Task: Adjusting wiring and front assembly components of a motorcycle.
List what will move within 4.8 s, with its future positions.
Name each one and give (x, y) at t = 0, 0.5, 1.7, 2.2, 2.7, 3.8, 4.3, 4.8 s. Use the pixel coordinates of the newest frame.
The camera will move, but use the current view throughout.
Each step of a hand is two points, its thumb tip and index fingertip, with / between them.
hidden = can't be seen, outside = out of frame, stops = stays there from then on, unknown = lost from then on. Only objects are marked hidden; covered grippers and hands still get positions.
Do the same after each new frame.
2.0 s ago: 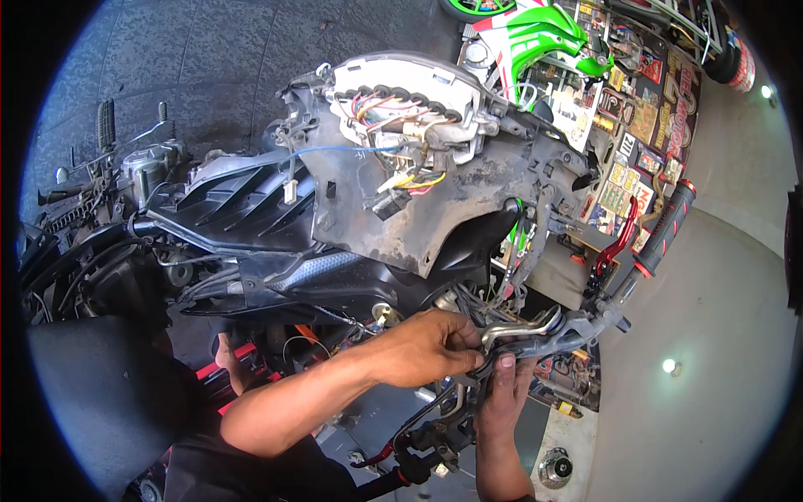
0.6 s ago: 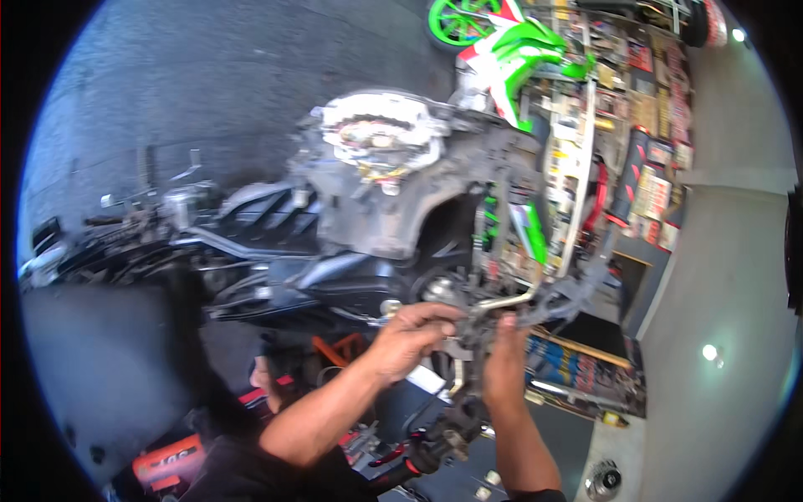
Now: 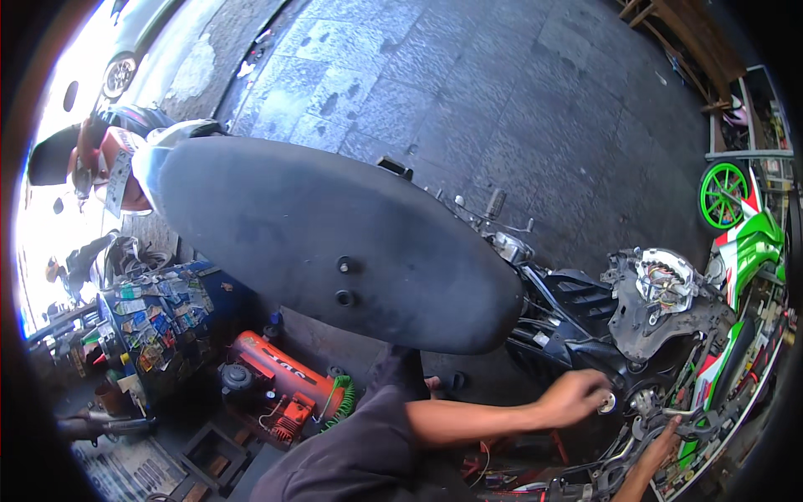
motorcycle handlebar with black and red grips: (652, 433) (648, 407) (657, 402) (658, 423) (658, 423) (658, 423) (674, 439) (689, 435)
small black spacer: (346, 297) (356, 290) (362, 260) (496, 461) hidden hidden hidden hidden
small dark flanged nut: (346, 265) (346, 265) (362, 271) outside outside (651, 439) (677, 404) hidden
left hand: (606, 392)/(606, 387) (360, 302)/(341, 285) (364, 272)/(354, 261) (509, 488)/outside outside (649, 432)/(649, 438) (682, 409)/(679, 409) (685, 413)/(683, 411)
right hand: (678, 416)/(677, 419) (683, 395)/(682, 392) (676, 389)/(681, 379) outside outside (633, 455)/(656, 445) (754, 409)/(750, 405) unknown

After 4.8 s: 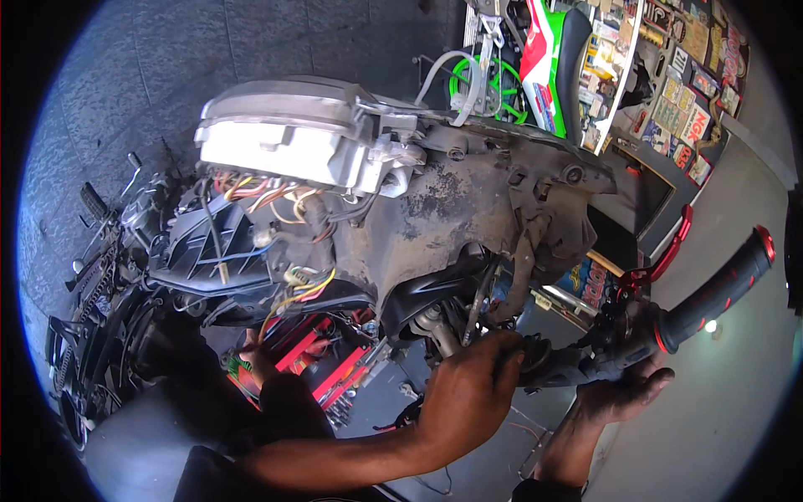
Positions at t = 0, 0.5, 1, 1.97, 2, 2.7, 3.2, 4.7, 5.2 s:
motorcycle handlebar with black and red grips: (540, 370) (556, 369) (551, 370) (473, 351) (470, 350) (475, 360) (470, 356) stops
left hand: (516, 354)/(512, 336) (523, 363)/(520, 350) (519, 345)/(516, 342) (491, 311)/(507, 295) (491, 310)/(508, 293) (486, 309)/(502, 287) (495, 311)/(511, 299) (489, 310)/(508, 288) (496, 310)/(508, 289)
right hand: (669, 381)/(655, 313) (673, 389)/(645, 329) (659, 382)/(637, 307) (635, 313)/(611, 275) (632, 311)/(608, 273) (645, 324)/(617, 287) (642, 316)/(613, 282) (640, 318)/(613, 282) (645, 307)/(621, 279)

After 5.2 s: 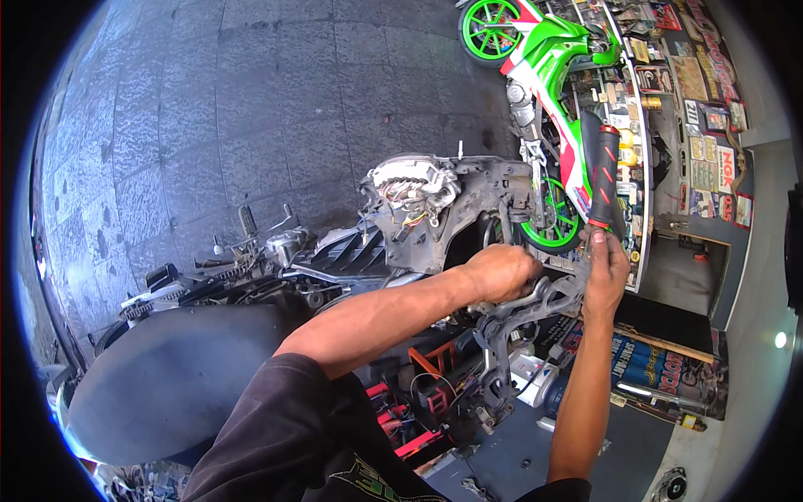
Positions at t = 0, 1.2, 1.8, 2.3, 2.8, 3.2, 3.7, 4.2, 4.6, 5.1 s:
left hand: (522, 287)/(528, 274) (526, 294)/(530, 289) (531, 292)/(534, 283) (533, 299)/(540, 301) (534, 301)/(549, 288) (526, 293)/(530, 291) (525, 293)/(531, 283) (523, 297)/(530, 290) (524, 300)/(530, 291) (527, 294)/(534, 286)

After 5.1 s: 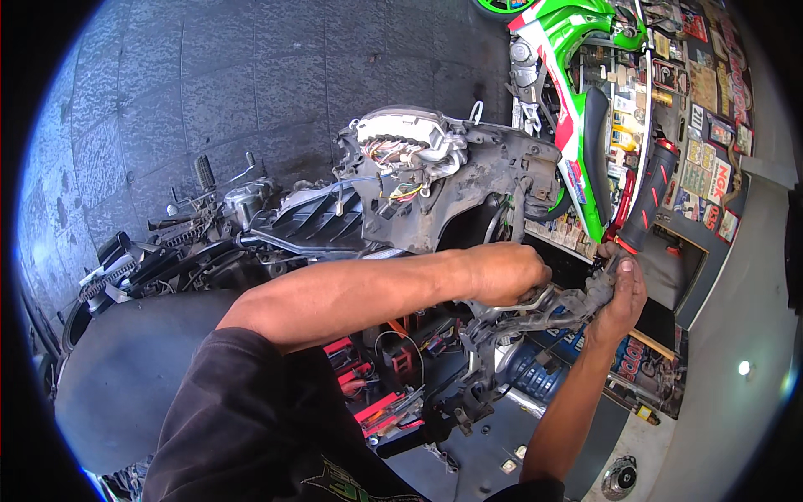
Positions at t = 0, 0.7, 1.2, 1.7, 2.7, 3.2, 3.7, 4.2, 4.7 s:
motorcycle handlebar with black and red grips: (497, 324) (499, 328) (498, 326) (498, 327) (496, 322) (496, 321) (483, 309) (478, 291) (476, 295)
left hand: (524, 292)/(533, 282) (554, 281)/(545, 294) (541, 284)/(542, 287) (528, 291)/(532, 282) (525, 295)/(525, 285) (498, 286)/(510, 274) (481, 331)/(475, 301) (460, 294)/(463, 289) (455, 286)/(465, 288)
right hand: (627, 259)/(611, 244) (628, 260)/(610, 247) (628, 259)/(610, 244) (628, 258)/(610, 245) (629, 253)/(603, 251) (629, 254)/(603, 249) (618, 242)/(601, 239) (443, 428)/(440, 422) (384, 413)/(378, 412)

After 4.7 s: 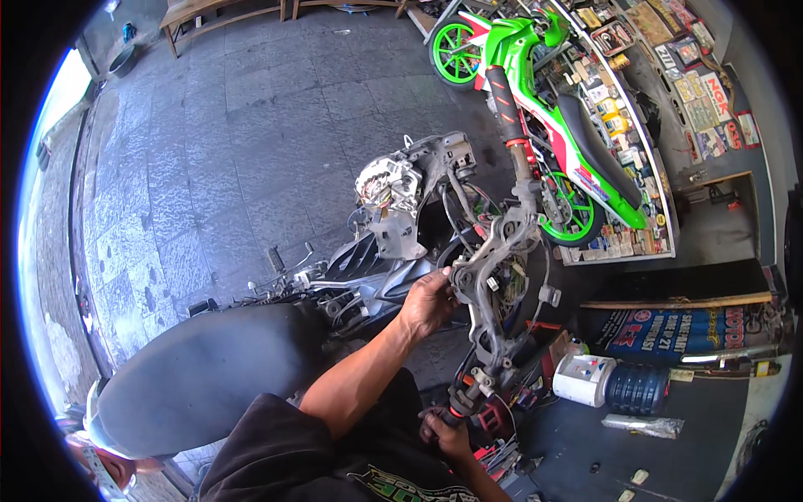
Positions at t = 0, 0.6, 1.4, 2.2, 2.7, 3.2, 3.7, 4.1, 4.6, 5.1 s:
motorcycle handlebar with black and red grips: (474, 274) (481, 269) (485, 280) (440, 268) (454, 261) stops
silver ring wrench: hidden hidden hidden hidden hidden (440, 499) (538, 403) (611, 295) (564, 185) (504, 95)
left hand: (448, 267)/(462, 269) (448, 265)/(460, 272) (424, 265)/(427, 240) (294, 271)/(284, 264) (324, 386)/(315, 380) (378, 424)/(364, 416) (514, 364)/(505, 358) (612, 265)/(605, 267) (607, 197)/(606, 187) (546, 101)/(541, 95)
right hand: (427, 416)/(423, 417) (433, 418)/(433, 407) (379, 475)/(374, 479) (404, 486)/(401, 485) (421, 469)/(413, 473) (451, 492)/(449, 490) (540, 400)/(536, 393) (612, 303)/(608, 300) (586, 196)/(579, 196) (501, 87)/(495, 93)

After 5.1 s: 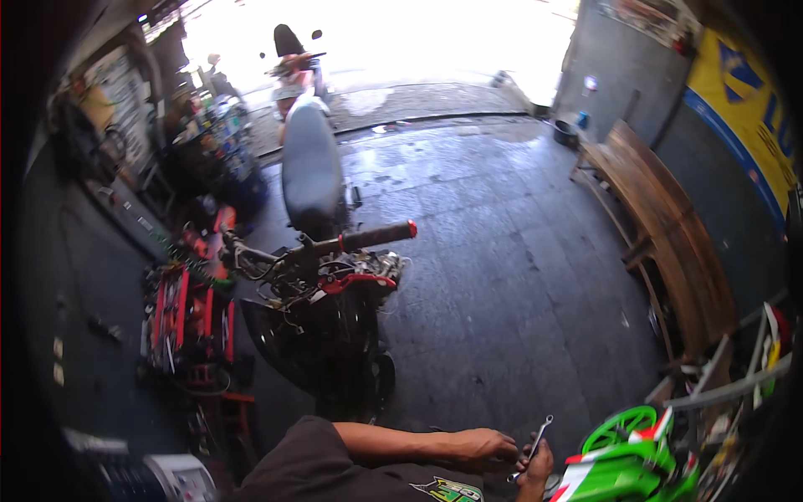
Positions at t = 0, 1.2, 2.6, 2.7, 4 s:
silver ring wrench: (533, 448) (369, 216) (305, 267) (304, 266) (309, 273)
left hand: (503, 466)/(514, 460) (339, 252)/(333, 252) (305, 284)/(311, 290) stops
right hand: (544, 441)/(534, 437) (386, 208)/(381, 218) (305, 252)/(303, 258) (303, 253)/(302, 260) (309, 259)/(310, 265)

